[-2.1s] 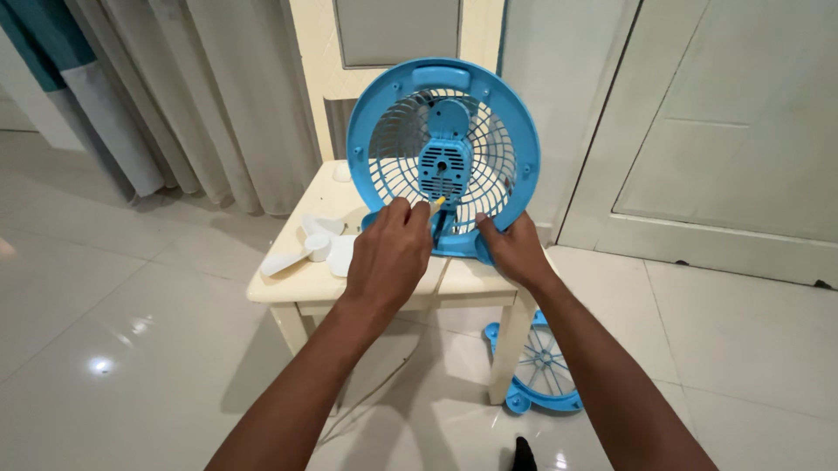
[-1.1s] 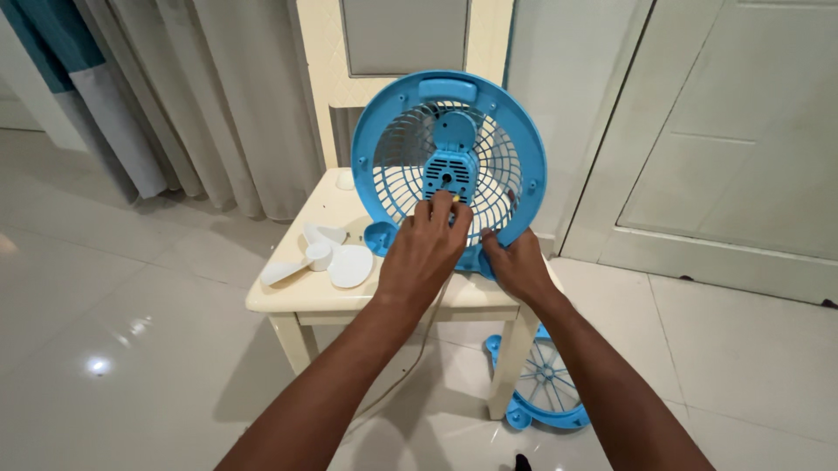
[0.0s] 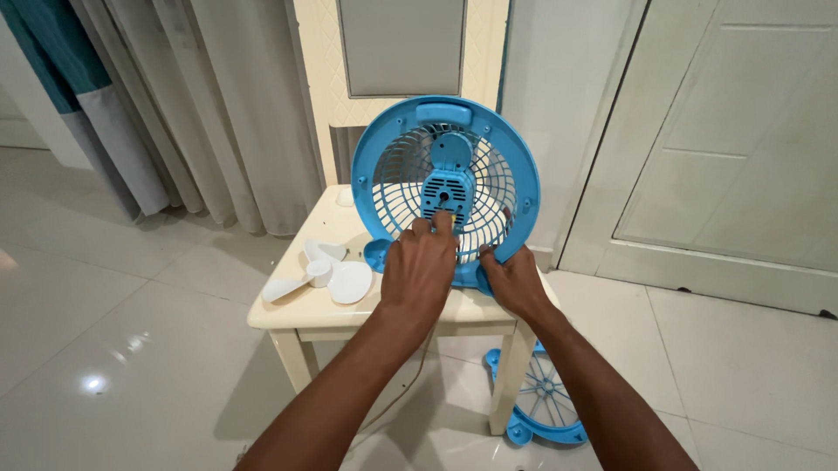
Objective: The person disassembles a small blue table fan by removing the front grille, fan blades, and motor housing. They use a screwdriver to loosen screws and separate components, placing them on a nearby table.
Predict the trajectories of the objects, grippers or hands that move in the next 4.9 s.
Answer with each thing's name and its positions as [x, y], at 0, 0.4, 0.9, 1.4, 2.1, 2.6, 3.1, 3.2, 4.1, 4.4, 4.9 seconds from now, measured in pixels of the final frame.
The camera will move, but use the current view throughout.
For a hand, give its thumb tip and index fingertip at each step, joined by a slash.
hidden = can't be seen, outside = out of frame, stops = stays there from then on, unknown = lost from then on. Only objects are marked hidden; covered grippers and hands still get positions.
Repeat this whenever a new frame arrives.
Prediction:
left hand: [441, 242]/[435, 232] [455, 232]/[431, 241] [438, 239]/[438, 225] [439, 245]/[438, 231] [446, 235]/[432, 237] [440, 240]/[429, 234] [431, 247]/[432, 228] [443, 236]/[432, 233] [433, 252]/[438, 229] stops

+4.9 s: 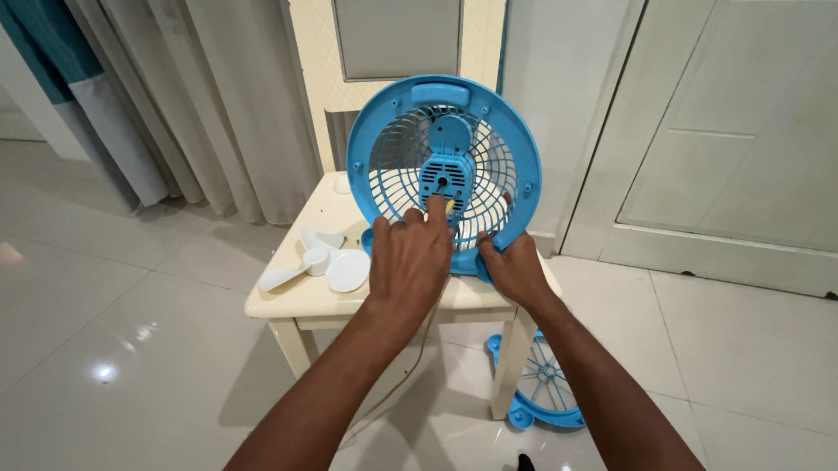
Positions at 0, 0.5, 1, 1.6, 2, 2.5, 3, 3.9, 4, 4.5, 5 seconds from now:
yellow and red screwdriver: [449, 207] [448, 208] [448, 209] [452, 207] [445, 211] [450, 208] [448, 210] [401, 213] [403, 210] [411, 206] [415, 201]
left hand: [435, 235]/[432, 212] [436, 234]/[431, 219] [434, 238]/[431, 222] [433, 239]/[438, 226] [431, 233]/[427, 223] [432, 241]/[435, 222] [427, 240]/[431, 225] [399, 230]/[383, 232] [401, 226]/[386, 228] [405, 222]/[395, 224] [391, 235]/[401, 211]

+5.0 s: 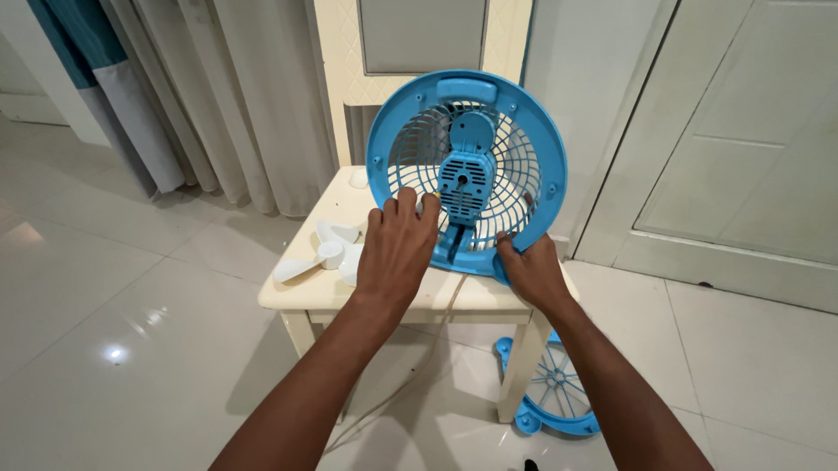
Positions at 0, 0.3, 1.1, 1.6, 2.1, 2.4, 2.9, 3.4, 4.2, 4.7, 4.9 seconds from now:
left hand: [409, 229]/[422, 206] [422, 225]/[433, 202] [443, 210]/[423, 209] [428, 221]/[431, 208] [426, 228]/[437, 204] [440, 210]/[430, 202] [413, 235]/[430, 208] [429, 228]/[437, 203] [418, 229]/[427, 209] [421, 226]/[427, 207] [421, 217]/[423, 209]

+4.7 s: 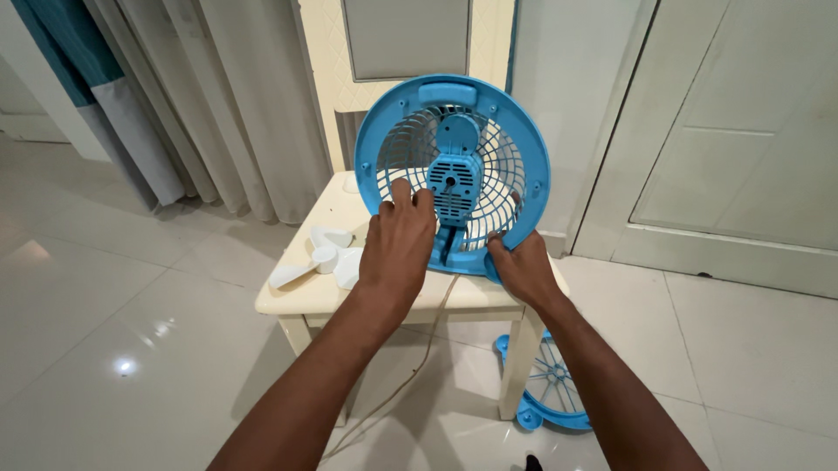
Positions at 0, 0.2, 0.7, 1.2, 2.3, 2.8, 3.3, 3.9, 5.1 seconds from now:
yellow and red screwdriver: hidden [428, 200] hidden hidden hidden [419, 195] [413, 204] [447, 162] [455, 160]
blue slotted motor cover: [453, 175] [453, 175] [453, 175] [453, 175] [453, 175] [453, 175] [454, 180] [463, 178] [465, 162]
left hand: [411, 229]/[415, 210] [410, 220]/[411, 213] [402, 232]/[411, 211] [412, 235]/[426, 206] [401, 227]/[406, 211] [401, 230]/[405, 211] [411, 224]/[400, 219] [440, 183]/[434, 176] [440, 191]/[452, 166]
right hand: [493, 236]/[492, 234] [493, 237]/[494, 229] [493, 235]/[493, 232] [494, 235]/[494, 227] [492, 239]/[537, 201] [450, 224]/[469, 146] [451, 225]/[468, 154] [453, 224]/[481, 159] [458, 221]/[485, 153]

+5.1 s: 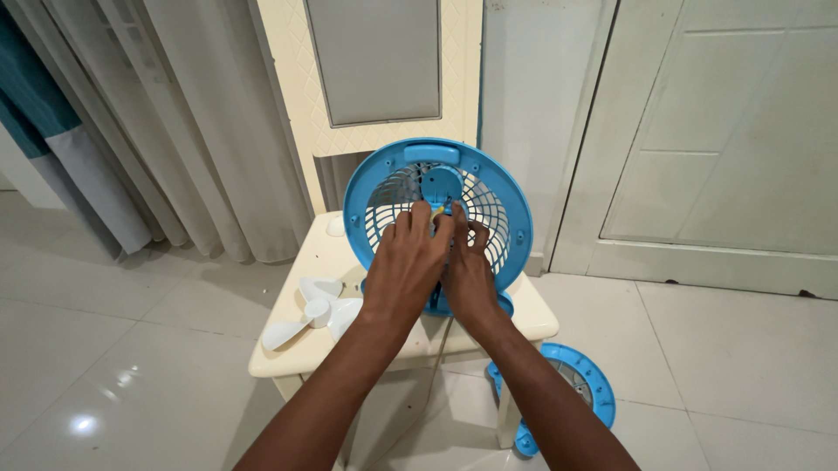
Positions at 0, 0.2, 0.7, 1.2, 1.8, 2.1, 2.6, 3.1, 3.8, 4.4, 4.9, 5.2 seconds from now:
yellow and red screwdriver: [437, 213] [440, 211] hidden hidden hidden hidden hidden hidden [431, 212] [397, 220] [379, 245] [373, 258]
blue slotted motor cover: [444, 207] [444, 206] [441, 195] [443, 198] [446, 214] [445, 197] [446, 202] [448, 217] [440, 223] [431, 231] [429, 257] [424, 269]
left hand: [425, 242]/[435, 219] [426, 245]/[431, 221] [440, 232]/[438, 216] [425, 242]/[434, 220] [425, 236]/[425, 221] [437, 236]/[438, 220] [433, 234]/[433, 216] [429, 237]/[432, 216] [416, 243]/[416, 217] [390, 244]/[384, 225] [410, 270]/[396, 262] [407, 284]/[393, 272]
right hand: [442, 264]/[463, 200] [445, 264]/[461, 205] [438, 262]/[456, 205] [442, 263]/[460, 204] [443, 265]/[460, 205] [442, 263]/[460, 206] [448, 263]/[460, 206] [447, 264]/[458, 209] [443, 270]/[458, 207] [436, 277]/[452, 209] [433, 305]/[449, 232] [428, 320]/[445, 244]

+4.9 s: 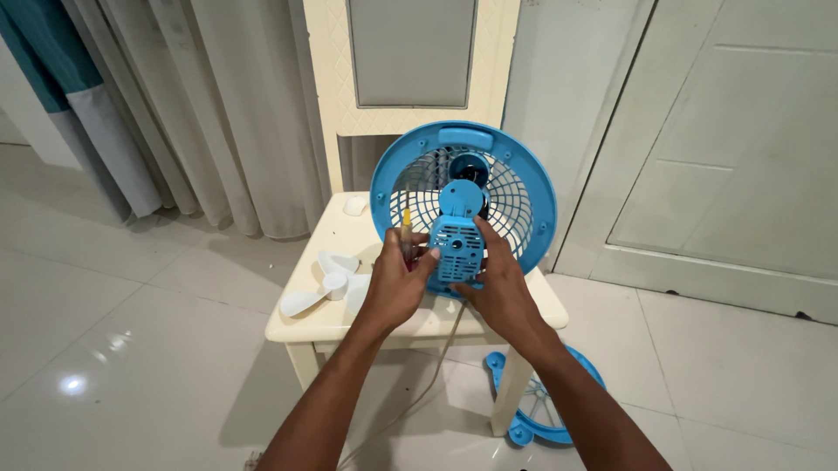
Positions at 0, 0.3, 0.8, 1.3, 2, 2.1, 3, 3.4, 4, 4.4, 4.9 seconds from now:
yellow and red screwdriver: [406, 224] [398, 236] [381, 249] [381, 255] [306, 230] [286, 215] [322, 199] [337, 199] [310, 168] [425, 227] [471, 226]
blue slotted motor cover: [457, 238] [451, 250] [434, 263] [432, 267] [360, 239] [341, 224] [356, 224] [364, 229] [382, 230] stops
left hand: [435, 251]/[420, 242] [430, 264]/[416, 252] [414, 275]/[401, 267] [415, 284]/[401, 272] [346, 251]/[325, 247] [329, 238]/[308, 235] [345, 218]/[340, 223] [360, 217]/[349, 230] [315, 187]/[308, 187] [415, 247]/[412, 227] [452, 251]/[459, 235]
right hand: [454, 288]/[477, 216] [448, 302]/[471, 228] [447, 293]/[454, 236] [450, 291]/[453, 246] [512, 267]/[576, 250] [502, 264]/[555, 233] [507, 251]/[526, 229] [504, 254]/[526, 231] [503, 254]/[525, 230] [499, 259]/[520, 231] [502, 260]/[527, 229]

